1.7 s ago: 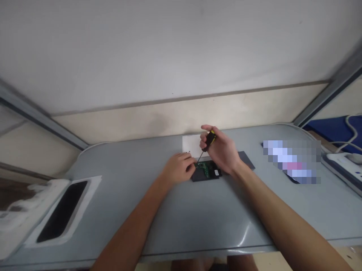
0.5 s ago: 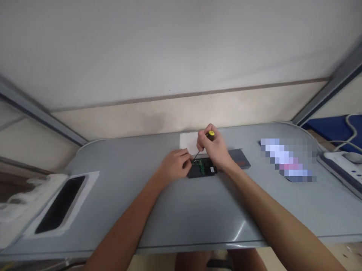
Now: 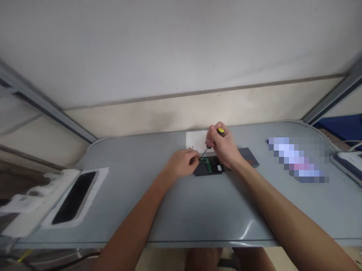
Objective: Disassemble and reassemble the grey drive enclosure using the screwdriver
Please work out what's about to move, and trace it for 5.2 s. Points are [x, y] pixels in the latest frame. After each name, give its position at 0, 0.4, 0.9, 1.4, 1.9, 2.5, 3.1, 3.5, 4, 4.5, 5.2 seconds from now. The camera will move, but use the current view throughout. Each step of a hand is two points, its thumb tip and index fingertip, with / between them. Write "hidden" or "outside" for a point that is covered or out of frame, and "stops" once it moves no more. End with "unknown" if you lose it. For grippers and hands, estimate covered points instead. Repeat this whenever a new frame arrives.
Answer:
black and yellow screwdriver: [212, 142] [214, 143] [226, 129] [238, 150] [235, 152] [211, 152] [227, 132] [211, 136] [222, 131] [221, 140] [223, 137]
grey enclosure base with circuit board: [209, 166] [209, 166] [208, 165] [209, 164] [211, 165] [207, 164] [219, 168] [214, 165] [213, 165] [211, 160] [210, 159]
grey vented enclosure cover: [247, 158] [247, 158] [247, 158] [234, 159] [232, 161] [210, 162] [220, 165] [214, 161] [213, 160] [211, 154] [210, 155]
left hand: [196, 159]/[200, 160] [195, 159]/[201, 160] [203, 169]/[202, 157] [200, 179]/[206, 155] [204, 180]/[205, 158] [207, 179]/[208, 149] [211, 169]/[206, 165] [201, 157]/[200, 164] [207, 164]/[203, 157] [204, 162]/[200, 153] [201, 160]/[199, 162]
right hand: [214, 124]/[216, 134] [211, 126]/[215, 134] [217, 140]/[214, 132] [236, 169]/[226, 147] [232, 172]/[226, 157] [212, 175]/[207, 157] [239, 114]/[227, 126] [216, 126]/[212, 134] [234, 117]/[227, 128] [228, 125]/[225, 134] [233, 123]/[228, 131]

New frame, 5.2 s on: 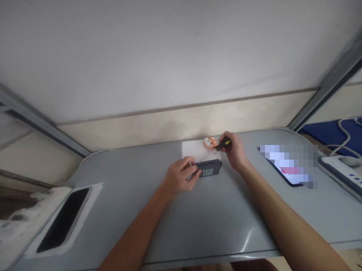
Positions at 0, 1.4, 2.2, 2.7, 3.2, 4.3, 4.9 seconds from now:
grey enclosure base with circuit board: [206, 170] [197, 171] stops
grey vented enclosure cover: [206, 166] [197, 166] stops
left hand: [198, 171]/[196, 174] [194, 170]/[197, 165] [201, 169]/[207, 162] [203, 169]/[207, 162] [202, 169]/[208, 163] stops

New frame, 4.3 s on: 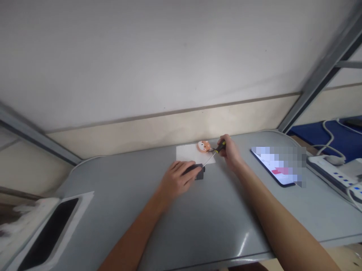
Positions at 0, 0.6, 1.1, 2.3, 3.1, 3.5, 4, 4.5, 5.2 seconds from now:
black and yellow screwdriver: [217, 151] [217, 151] [216, 150] [216, 151] [216, 151] [216, 151] [216, 150] [215, 150] [202, 152]
left hand: [193, 173]/[201, 169] [193, 173]/[202, 170] [195, 173]/[202, 167] [195, 173]/[200, 170] [194, 173]/[200, 171] [195, 173]/[201, 168] [195, 173]/[201, 170] [194, 173]/[200, 171] [166, 162]/[172, 161]
right hand: [221, 138]/[220, 143] [221, 138]/[221, 144] [220, 137]/[219, 143] [219, 138]/[219, 144] [220, 138]/[219, 144] [219, 138]/[219, 144] [219, 138]/[218, 144] [219, 138]/[218, 144] [207, 140]/[204, 148]

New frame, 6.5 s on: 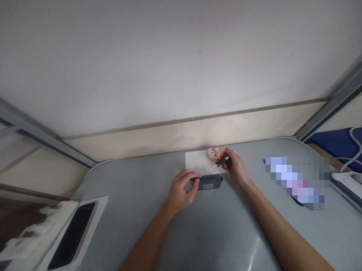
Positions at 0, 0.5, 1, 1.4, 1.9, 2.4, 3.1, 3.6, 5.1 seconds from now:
black and yellow screwdriver: [219, 163] [220, 162] [220, 162] [219, 163] [225, 159] [227, 158] [232, 156] [235, 156] [225, 165]
grey enclosure base with circuit board: [208, 184] [208, 184] [208, 184] [208, 184] [212, 184] [215, 187] [219, 188] [216, 187] [214, 186]
grey vented enclosure cover: [208, 179] [208, 179] [208, 178] [207, 178] [211, 177] [215, 188] [219, 191] [216, 187] [214, 185]
left hand: [197, 180]/[200, 178] [197, 178]/[197, 181] [198, 179]/[198, 180] [197, 178]/[198, 177] [203, 183]/[202, 181] [204, 180]/[204, 182] [212, 204]/[213, 185] [204, 185]/[208, 185] [204, 191]/[205, 182]
right hand: [225, 148]/[222, 157] [227, 147]/[224, 157] [228, 147]/[225, 158] [228, 148]/[224, 158] [236, 145]/[232, 153] [239, 144]/[235, 152] [244, 142]/[239, 150] [248, 142]/[243, 151] [231, 150]/[228, 160]

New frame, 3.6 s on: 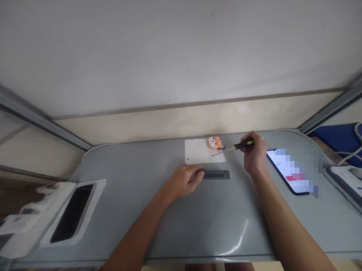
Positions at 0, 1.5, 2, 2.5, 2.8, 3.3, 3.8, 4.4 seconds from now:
black and yellow screwdriver: [236, 146] [226, 154] [219, 148] [206, 152] [213, 148] [233, 150] [228, 151] [230, 151]
grey enclosure base with circuit board: [214, 175] [212, 174] [210, 175] [211, 181] [207, 176] [200, 175] stops
grey vented enclosure cover: [214, 175] [212, 173] [210, 174] [211, 180] [207, 175] [200, 174] stops
left hand: [202, 173]/[206, 172] [202, 178]/[203, 170] [202, 181]/[204, 178] [206, 187]/[211, 183] [195, 179]/[202, 175] [200, 176]/[205, 170] [201, 176]/[207, 170] [200, 176]/[210, 170]
right hand: [251, 132]/[245, 140] [234, 139]/[229, 149] [227, 136]/[222, 146] [212, 142]/[209, 150] [220, 139]/[215, 147] [245, 131]/[238, 144] [237, 134]/[232, 145] [241, 132]/[237, 144]

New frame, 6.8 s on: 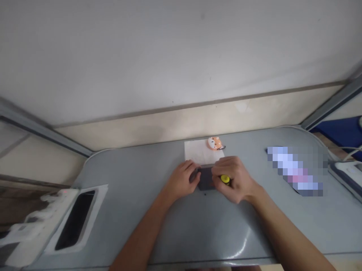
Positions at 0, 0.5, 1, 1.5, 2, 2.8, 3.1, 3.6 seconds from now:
black and yellow screwdriver: [224, 179] [222, 186] [228, 170] [233, 159] [230, 158] [227, 164] [230, 166] [231, 164]
grey enclosure base with circuit board: [208, 179] [211, 180] [214, 178] [210, 178] [210, 178] [196, 187] stops
grey vented enclosure cover: [208, 178] [211, 178] [214, 176] [210, 177] [210, 177] [197, 186] stops
left hand: [199, 174]/[202, 171] [198, 174]/[203, 173] [210, 186]/[208, 178] [196, 162]/[196, 164] [194, 158]/[194, 156] [200, 168]/[207, 166] [201, 168]/[208, 168] [205, 174]/[209, 171]
right hand: [215, 180]/[224, 187] [223, 173]/[223, 188] unknown

